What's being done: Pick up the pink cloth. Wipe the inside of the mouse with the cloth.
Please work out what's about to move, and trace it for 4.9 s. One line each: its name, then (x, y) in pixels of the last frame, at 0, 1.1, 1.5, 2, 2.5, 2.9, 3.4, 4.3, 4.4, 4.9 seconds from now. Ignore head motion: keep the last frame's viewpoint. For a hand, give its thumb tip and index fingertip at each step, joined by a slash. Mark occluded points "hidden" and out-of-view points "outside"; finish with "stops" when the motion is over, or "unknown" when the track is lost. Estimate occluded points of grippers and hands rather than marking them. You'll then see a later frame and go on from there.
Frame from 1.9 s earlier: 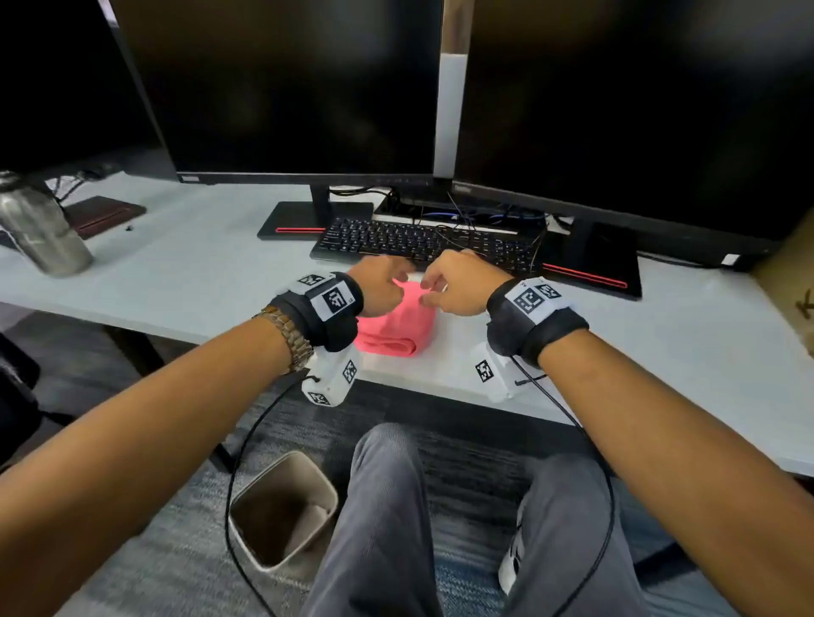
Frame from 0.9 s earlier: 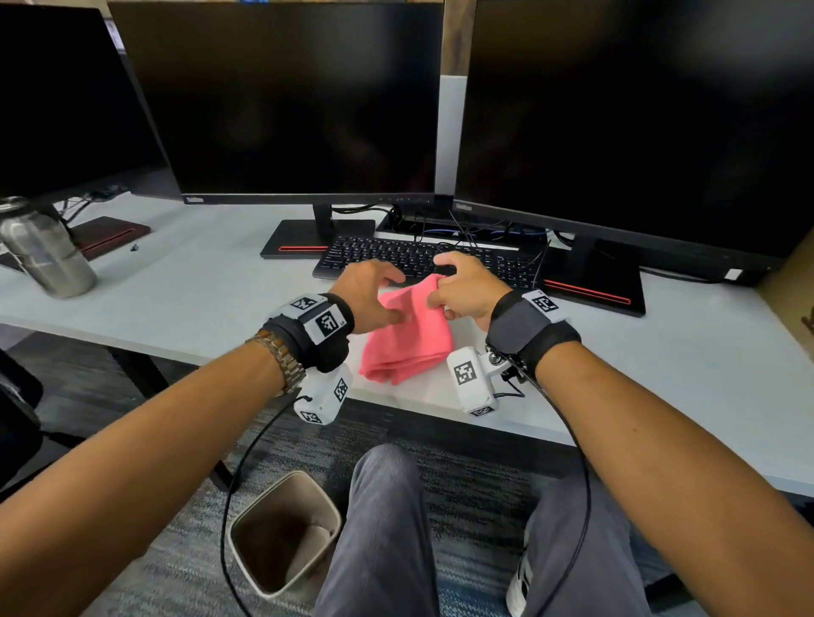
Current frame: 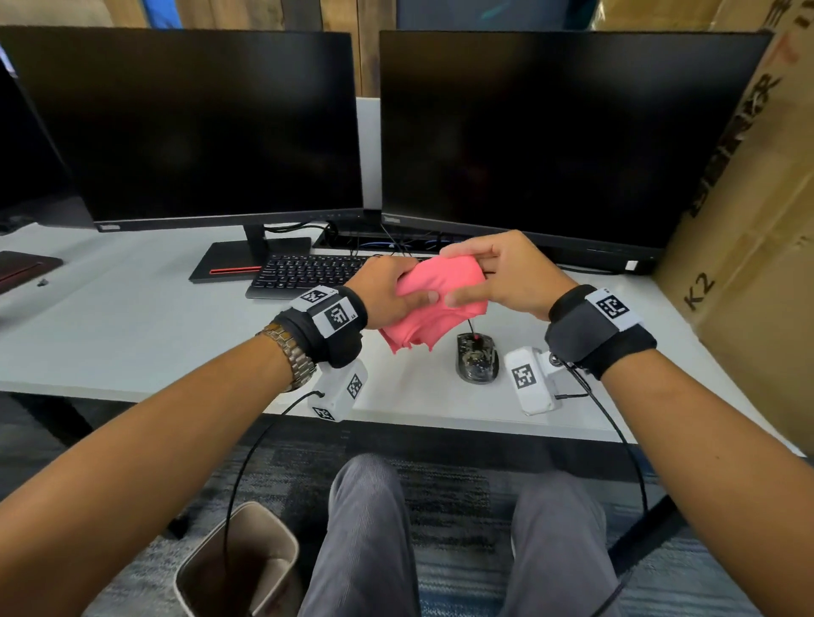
pink cloth: (434, 299) (501, 303) (501, 300) (524, 298) (530, 322) (518, 324) (509, 321) (500, 324) stops
left hand: (438, 296)/(422, 293) (484, 299)/(482, 305) (493, 290)/(488, 292) (510, 292)/(498, 299) (494, 374)/(467, 309) (486, 385)/(461, 316) (488, 386)/(466, 316) stops
right hand: (452, 297)/(447, 259) (502, 308)/(504, 287) (518, 288)/(506, 282) (518, 295)/(516, 281) (534, 333)/(543, 339) (524, 326)/(523, 330) (517, 320)/(515, 324) (509, 330)/(505, 325) (516, 333)/(514, 334) (510, 337)/(514, 335)

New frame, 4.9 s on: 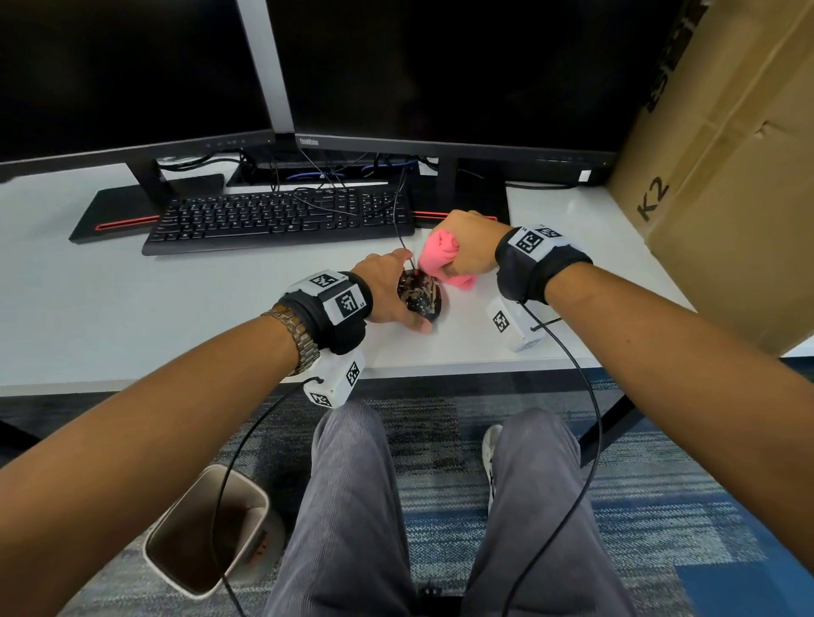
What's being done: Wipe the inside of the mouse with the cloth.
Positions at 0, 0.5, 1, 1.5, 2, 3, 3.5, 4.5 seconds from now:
pink cloth: (441, 257) (450, 249) (444, 257) (448, 262) (449, 255) (451, 255) (454, 262) (460, 273)
right hand: (454, 270)/(458, 267) (463, 253)/(456, 254) (462, 261)/(458, 262) (460, 268)/(449, 268) (461, 263)/(452, 263) (456, 266)/(443, 262) (458, 269)/(441, 266) (457, 277)/(462, 274)

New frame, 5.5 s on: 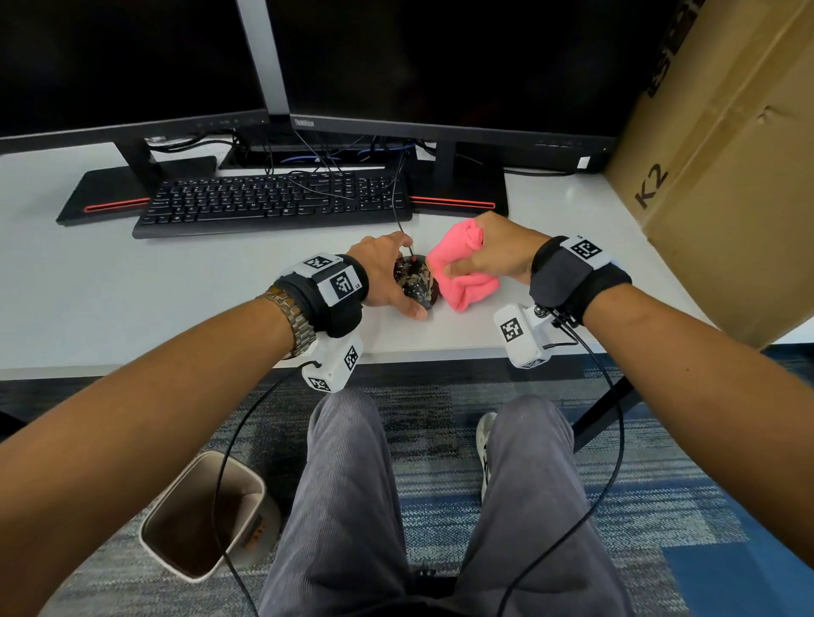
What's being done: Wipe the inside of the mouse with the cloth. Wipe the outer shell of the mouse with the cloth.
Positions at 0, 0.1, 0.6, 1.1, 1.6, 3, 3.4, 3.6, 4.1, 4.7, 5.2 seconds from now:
pink cloth: (460, 265) (461, 267) (457, 263) (448, 252) (452, 248) (440, 255) (445, 252) (438, 257) (463, 226) (430, 210) (391, 231)
left hand: (426, 315)/(405, 244) (426, 316)/(404, 245) (425, 315)/(404, 243) (425, 315)/(404, 245) (424, 316)/(402, 245) (426, 316)/(403, 252) (426, 316)/(403, 249) (428, 316)/(404, 250) (426, 316)/(401, 231) (430, 203)/(418, 181) (399, 227)/(372, 206)
right hand: (445, 275)/(466, 263) (446, 279)/(467, 264) (457, 275)/(456, 266) (454, 262)/(454, 254) (463, 250)/(459, 257) (456, 257)/(445, 251) (458, 251)/(447, 256) (455, 258)/(448, 258) (467, 237)/(463, 222) (410, 167)/(413, 187) (389, 217)/(381, 182)

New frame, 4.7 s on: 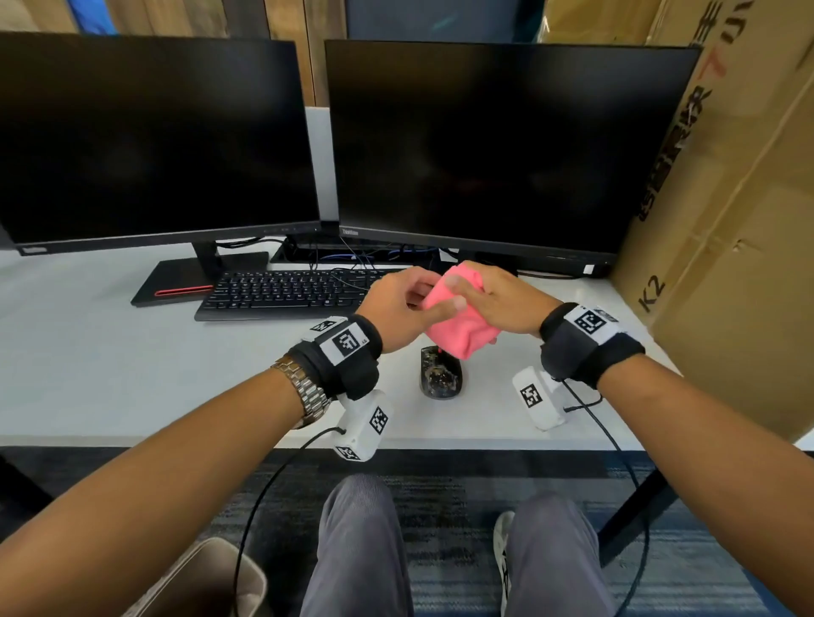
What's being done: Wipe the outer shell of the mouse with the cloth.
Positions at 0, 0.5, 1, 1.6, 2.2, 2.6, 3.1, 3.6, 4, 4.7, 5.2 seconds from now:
pink cloth: (459, 313) (424, 328) (397, 320) (384, 331) (402, 328) (416, 329) (421, 334) (422, 338) stops
left hand: (461, 308)/(449, 289) (433, 326)/(409, 306) (418, 324)/(415, 307) (394, 335)/(388, 329) (407, 340)/(392, 326) (415, 338)/(404, 325) (421, 346)/(413, 335) (422, 350)/(414, 340) (421, 348)/(412, 337) (419, 349)/(412, 340) (426, 351)/(418, 340)
right hand: (444, 279)/(444, 292) (424, 317)/(417, 287) (415, 324)/(415, 305) (445, 349)/(455, 334) (444, 400)/(445, 324) (446, 402)/(447, 325) (446, 402)/(442, 337) stops

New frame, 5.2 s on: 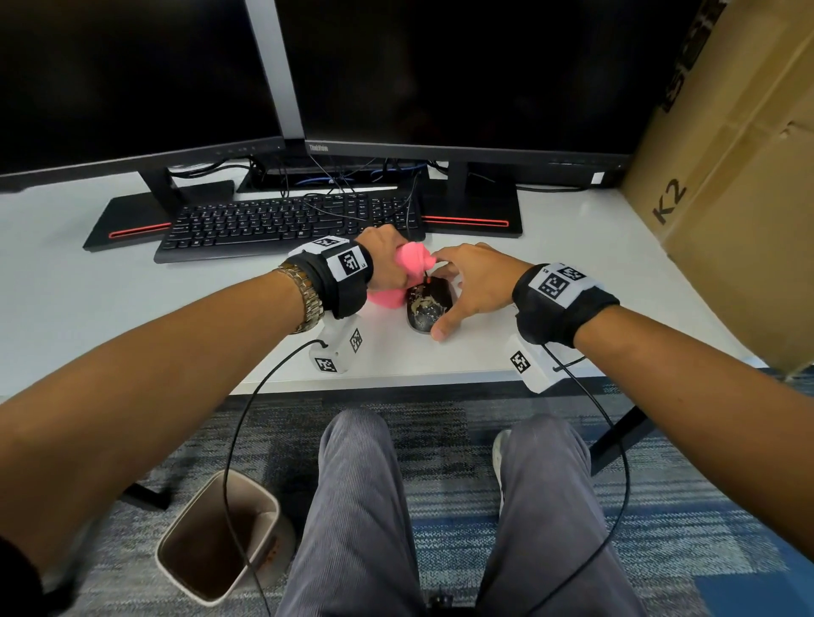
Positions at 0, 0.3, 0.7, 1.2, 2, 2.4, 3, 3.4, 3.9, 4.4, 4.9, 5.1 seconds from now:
pink cloth: (404, 271) (405, 269) (402, 273) (404, 270) (408, 271) (406, 273) (397, 272) (399, 283) (397, 288) (400, 293) (383, 280) (385, 273)
left hand: (412, 282)/(403, 270) (409, 280)/(401, 270) (413, 284)/(401, 275) (403, 281)/(403, 272) (422, 283)/(407, 272) (409, 285)/(401, 276) (402, 282)/(397, 269) (411, 290)/(405, 278) (415, 294)/(405, 278) (410, 300)/(407, 288) (393, 289)/(386, 275) (397, 286)/(389, 272)

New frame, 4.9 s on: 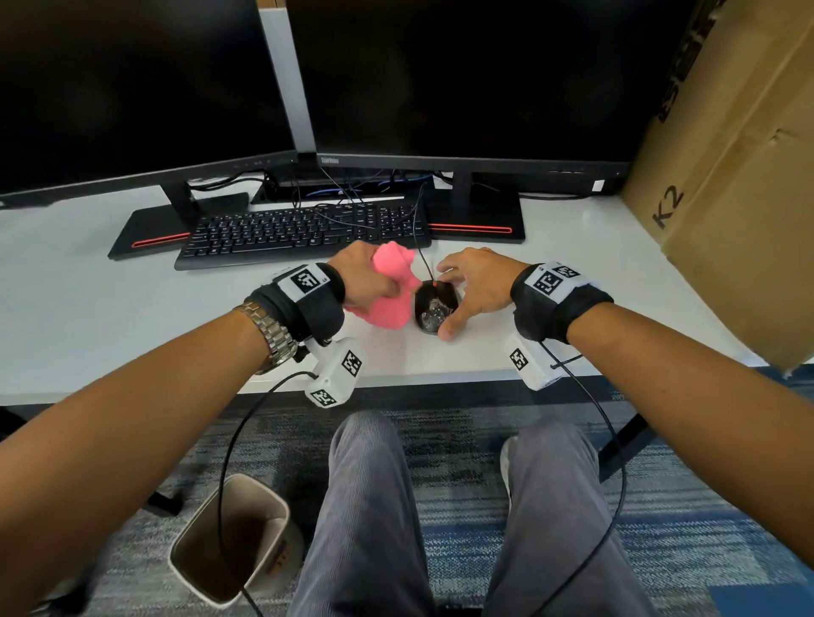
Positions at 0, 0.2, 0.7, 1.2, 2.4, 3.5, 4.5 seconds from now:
pink cloth: (392, 284) (394, 276) (407, 281) (417, 279) (410, 283) (409, 301) (426, 261)
left hand: (401, 292)/(395, 279) (405, 289)/(397, 276) (412, 291)/(410, 281) (419, 290)/(415, 281) (428, 293)/(413, 282) (428, 309)/(414, 302) (437, 239)/(449, 240)
right hand: (440, 336)/(444, 269) (440, 337)/(444, 269) (439, 336)/(444, 271) (438, 334)/(445, 277) (438, 336)/(444, 274) (440, 337)/(444, 275) (420, 277)/(413, 243)

